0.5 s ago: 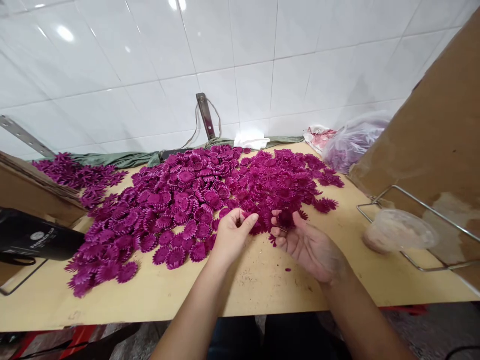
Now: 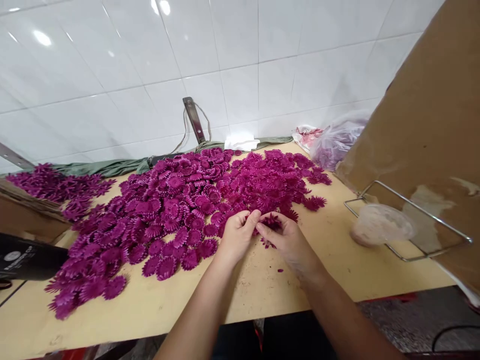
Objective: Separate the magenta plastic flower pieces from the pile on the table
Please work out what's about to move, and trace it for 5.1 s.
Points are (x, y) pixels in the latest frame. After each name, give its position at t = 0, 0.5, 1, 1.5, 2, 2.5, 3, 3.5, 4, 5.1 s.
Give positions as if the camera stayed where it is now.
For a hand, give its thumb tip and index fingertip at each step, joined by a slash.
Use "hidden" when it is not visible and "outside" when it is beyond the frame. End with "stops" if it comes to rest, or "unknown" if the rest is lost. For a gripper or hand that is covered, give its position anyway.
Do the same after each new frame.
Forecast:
stack of flat magenta flower pieces: (270, 224) (299, 202) (275, 214) (263, 218) (267, 216) (258, 222) (272, 218) (259, 227) (254, 233) (265, 246)
left hand: (262, 210)/(253, 229) (237, 196)/(234, 214) (260, 211)/(257, 216) (255, 213)/(245, 230) (250, 222)/(250, 228) (247, 216)/(241, 231) (233, 202)/(237, 192) (246, 227)/(250, 226) (257, 235)/(255, 222) (234, 209)/(240, 196)
right hand: (254, 226)/(258, 224) (282, 195)/(285, 199) (266, 209)/(267, 219) (251, 216)/(250, 216) (250, 219)/(252, 220) (242, 226)/(243, 229) (259, 214)/(264, 227) (253, 227)/(252, 226) (249, 225)/(264, 240) (262, 240)/(259, 244)

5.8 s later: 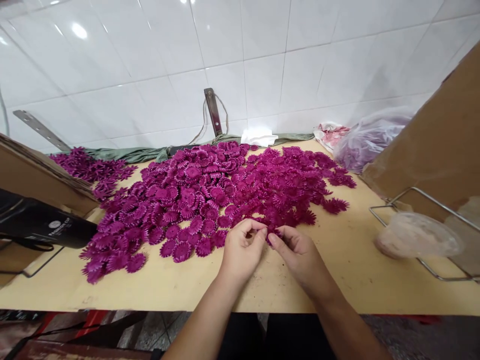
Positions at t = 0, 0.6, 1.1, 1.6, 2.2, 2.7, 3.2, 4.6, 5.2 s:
stack of flat magenta flower pieces: (271, 236) (281, 258) (280, 241) (265, 241) (255, 241) (249, 236) (258, 238) (258, 234) (264, 242)
left hand: (264, 229)/(267, 232) (235, 189)/(230, 183) (280, 248)/(280, 242) (258, 234)/(255, 238) (262, 238)/(255, 240) (255, 233)/(251, 235) (265, 241)/(267, 240) (258, 226)/(256, 243) (260, 228)/(270, 247)
right hand: (267, 235)/(266, 242) (282, 267)/(275, 266) (279, 235)/(283, 247) (262, 248)/(278, 262) (261, 242)/(264, 258) (300, 214)/(303, 192) (271, 227)/(267, 239) (257, 241)/(255, 227) (266, 231)/(264, 230)

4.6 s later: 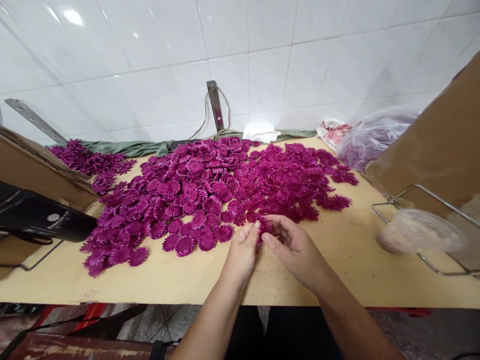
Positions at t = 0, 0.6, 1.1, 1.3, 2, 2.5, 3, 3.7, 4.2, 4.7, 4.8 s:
stack of flat magenta flower pieces: (263, 229) (269, 237) (280, 251) (272, 242) (273, 239) (274, 241) (269, 256) (292, 225) (275, 231) (261, 235) (262, 234)
left hand: (265, 220)/(261, 237) (267, 223)/(275, 241) (293, 248)/(281, 257) (276, 236)/(275, 242) (272, 226)/(268, 248) (283, 234)/(279, 249) (277, 244)/(270, 266) (252, 190)/(244, 187) (285, 236)/(285, 228) (267, 220)/(260, 228) (270, 218)/(262, 225)
right hand: (263, 235)/(260, 222) (271, 225)/(269, 225) (315, 187)/(314, 194) (302, 192)/(305, 198) (269, 238)/(265, 239) (288, 204)/(297, 225) (290, 191)/(300, 213) (287, 217)/(288, 220) (275, 218)/(292, 239) (266, 230)/(280, 255) (268, 230)/(280, 256)

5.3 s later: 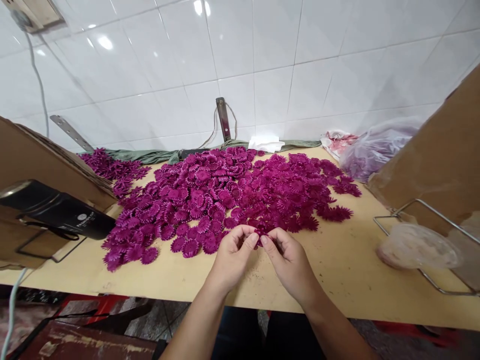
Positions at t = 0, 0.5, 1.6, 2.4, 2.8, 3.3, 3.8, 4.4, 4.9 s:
stack of flat magenta flower pieces: (259, 240) (239, 273) (243, 233) (245, 240) (252, 231) hidden hidden hidden hidden
left hand: (262, 234)/(259, 236) (217, 205)/(216, 219) (248, 235)/(248, 235) (244, 225)/(240, 247) (246, 226)/(244, 244) (260, 213)/(259, 198) (268, 236)/(268, 238) (265, 241)/(266, 247) (247, 200)/(241, 185)
right hand: (263, 237)/(264, 249) (244, 280)/(245, 304) (248, 233)/(248, 230) (246, 241)/(243, 235) (261, 226)/(261, 225) (288, 223)/(296, 221) (268, 230)/(269, 228) (262, 234)/(267, 232) (283, 209)/(286, 193)

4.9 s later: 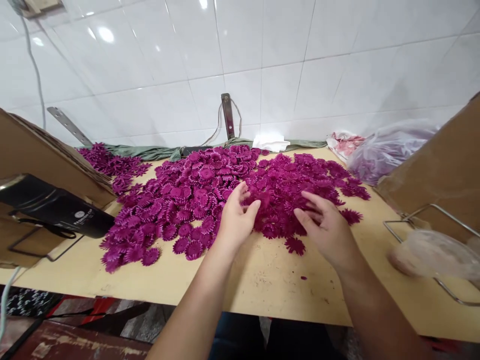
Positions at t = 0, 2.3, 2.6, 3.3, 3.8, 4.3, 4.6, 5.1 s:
cupped magenta flower piece stack: hidden (234, 200) (224, 203) (237, 220) (257, 221) (256, 239) stops
left hand: (254, 201)/(248, 184) (233, 201)/(235, 199) (223, 203)/(226, 198) (230, 215)/(233, 221) (210, 217)/(212, 211) (253, 234)/(246, 253) (251, 232)/(250, 253) (248, 227)/(249, 246)

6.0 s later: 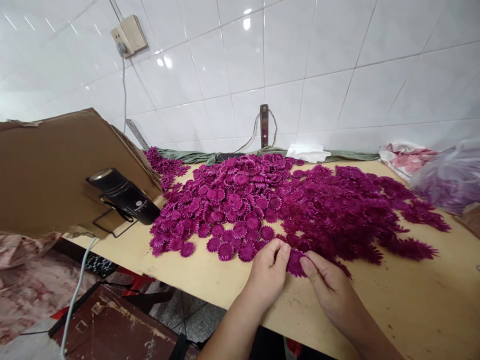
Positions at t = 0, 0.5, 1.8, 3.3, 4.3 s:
cupped magenta flower piece stack: (295, 262) (294, 269) (298, 261) (304, 268) (306, 271)
left hand: (290, 243)/(285, 261) (294, 247)/(290, 265) (296, 242)/(292, 265) (296, 251)/(290, 270) (277, 231)/(275, 237)
right hand: (299, 258)/(301, 277) (296, 261)/(291, 275) (301, 267)/(290, 249) (301, 266)/(289, 258) (304, 273)/(304, 285)

